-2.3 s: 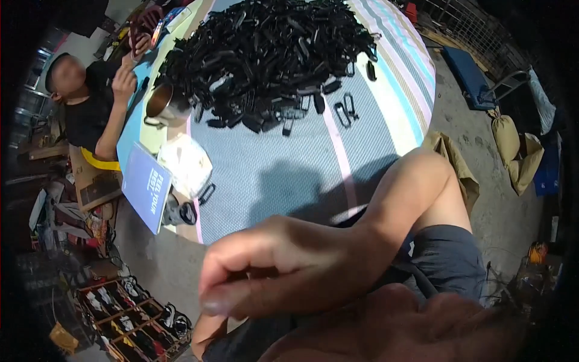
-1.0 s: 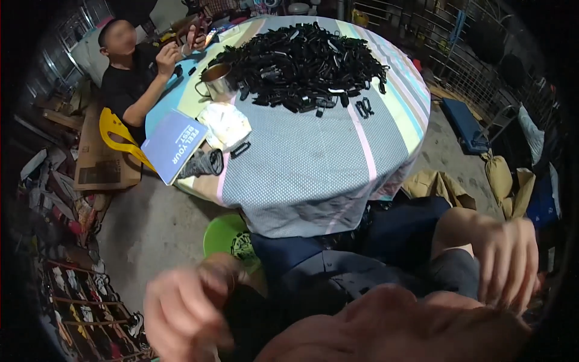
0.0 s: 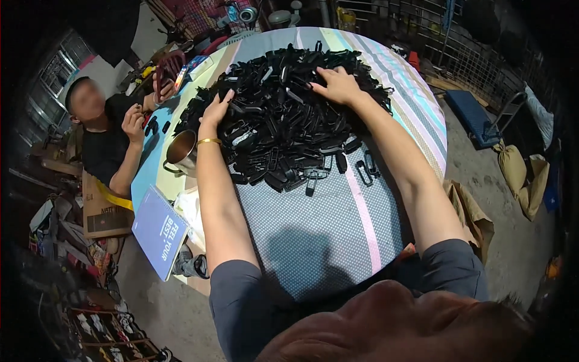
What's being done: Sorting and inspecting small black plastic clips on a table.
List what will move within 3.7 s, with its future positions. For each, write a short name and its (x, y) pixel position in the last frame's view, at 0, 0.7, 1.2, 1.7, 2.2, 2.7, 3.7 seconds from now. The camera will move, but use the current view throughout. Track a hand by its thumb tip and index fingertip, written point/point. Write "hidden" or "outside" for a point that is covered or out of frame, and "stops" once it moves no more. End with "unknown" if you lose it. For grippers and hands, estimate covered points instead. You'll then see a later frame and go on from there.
pile of black plastic clips: (285, 113) (296, 136) (301, 143) stops
left hand: (231, 91)/(219, 92) (268, 111)/(258, 104) (308, 139)/(301, 133) (348, 229)/(364, 210) (386, 210)/(378, 200) (376, 217)/(380, 203) (354, 235)/(368, 218)
right hand: (309, 88)/(316, 69) (318, 113)/(330, 111) (347, 118)/(342, 103) (397, 179)/(390, 169) (402, 192)/(397, 180) (409, 196)/(408, 190) (426, 234)/(422, 227)

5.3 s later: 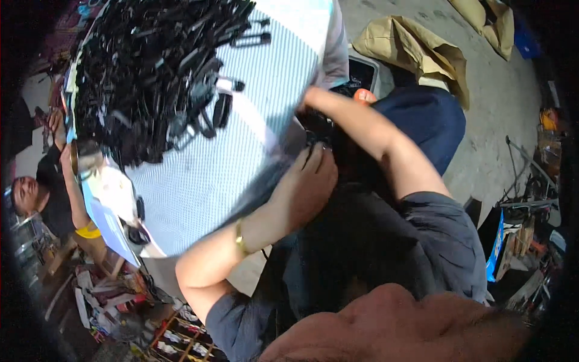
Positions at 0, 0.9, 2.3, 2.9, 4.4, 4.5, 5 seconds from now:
black plastic clip: hidden hidden (213, 118) (159, 114) (202, 131) (198, 128) hidden
left hand: (327, 184)/(334, 164) (223, 174)/(202, 154) (214, 125)/(199, 120) (154, 120)/(156, 106) (190, 136)/(190, 117) (186, 131)/(190, 114) (260, 158)/(256, 142)
right hand: (305, 94)/(301, 92) (273, 84)/(261, 73) (257, 165)/(237, 161) (287, 159)/(260, 158) (210, 145)/(209, 127) (210, 131)/(205, 116) unknown

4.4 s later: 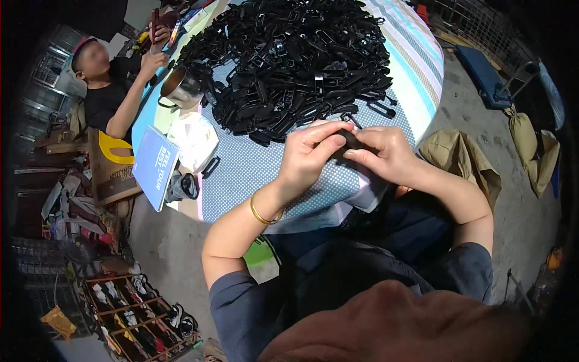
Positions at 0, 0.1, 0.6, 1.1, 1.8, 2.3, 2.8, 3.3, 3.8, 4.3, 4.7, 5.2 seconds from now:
black plastic clip: hidden hidden hidden hidden hidden (347, 109) (348, 110) (345, 106) (351, 109) (355, 127) (368, 186) hidden
black plastic clip frame: (352, 120) (352, 120) (352, 120) (352, 120) (352, 120) (357, 124) (366, 103) (358, 109) hidden hidden hidden hidden
left hand: (341, 138)/(349, 126) (340, 133)/(349, 124) (374, 191)/(375, 179) (368, 201)/(377, 187) (365, 205)/(366, 190) (338, 120)/(332, 115) (347, 116)/(343, 109) (346, 113)/(350, 99) (346, 116)/(347, 100) (347, 121)/(354, 112) (363, 139)/(364, 126) (352, 115)/(353, 94)
right hand: (348, 156)/(350, 143) (358, 147)/(357, 134) unknown

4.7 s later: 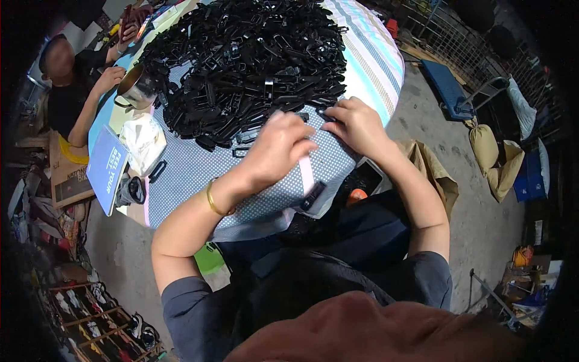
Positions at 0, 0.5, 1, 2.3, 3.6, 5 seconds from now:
black plastic clip frame: (329, 115) (326, 117) (307, 121) hidden hidden hidden
black plastic clip: hidden hidden hidden hidden (302, 164) (302, 130)
left hand: (309, 148)/(310, 134) (299, 123)/(302, 102) (298, 126)/(301, 109) (247, 140)/(241, 132) (304, 173)/(307, 155) (293, 136)/(295, 118)
right hand: (327, 124)/(328, 112) (327, 114)/(318, 105) (313, 125)/(308, 112) (499, 211)/(426, 278) (331, 136)/(316, 124) (310, 144)/(309, 124)

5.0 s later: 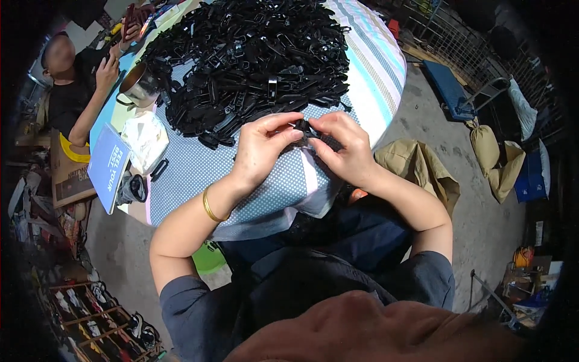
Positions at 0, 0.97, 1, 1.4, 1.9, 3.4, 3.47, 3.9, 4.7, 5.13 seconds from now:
black plastic clip: (306, 129) (323, 189) (324, 193) hidden hidden hidden hidden hidden hidden hidden
black plastic clip: hidden hidden hidden hidden (286, 136) (295, 125) (295, 126) (312, 200) hidden hidden
left hand: (297, 134)/(298, 116) (301, 154)/(310, 142) (293, 147)/(299, 136) (260, 131)/(255, 123) (269, 117)/(267, 105) (287, 124)/(296, 111) (287, 126)/(297, 114) (247, 160)/(245, 143) (259, 128)/(255, 117) (245, 138)/(246, 124)
right hand: (313, 142)/(313, 123) (331, 195)/(331, 184) (334, 201)/(332, 189) (288, 167)/(279, 153) (304, 144)/(297, 121) (296, 141)/(295, 127) (297, 143)/(297, 129) (314, 199)/(316, 187) (294, 291)/(292, 289) (293, 157)/(285, 144)

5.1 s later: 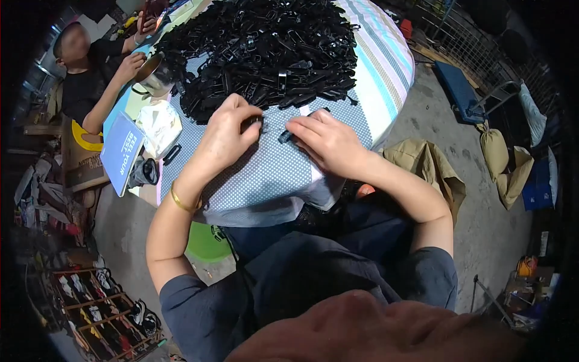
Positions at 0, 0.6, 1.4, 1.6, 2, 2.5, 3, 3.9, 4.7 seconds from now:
black plastic clip: (288, 135) (303, 116) (298, 126) (294, 146) (306, 154) (306, 154) (306, 154) (306, 154) hidden
black plastic clip frame: (321, 111) (321, 111) (321, 111) (321, 111) (319, 119) (343, 122) (310, 110) (298, 116) hidden
left hand: (255, 126)/(257, 113) (293, 124)/(294, 110) (290, 125)/(299, 116) (297, 134)/(303, 130) (305, 109)/(300, 99) (294, 121)/(296, 112) (299, 111)/(302, 97) (289, 116)/(295, 100) (284, 125)/(272, 93)
right hand: (300, 146)/(292, 133) (310, 129)/(307, 114) (296, 144)/(302, 131) (314, 142)/(312, 125) (328, 129)/(318, 113) (341, 126)/(338, 118) (317, 105)/(310, 107) (301, 130)/(303, 121) (320, 168)/(320, 154)

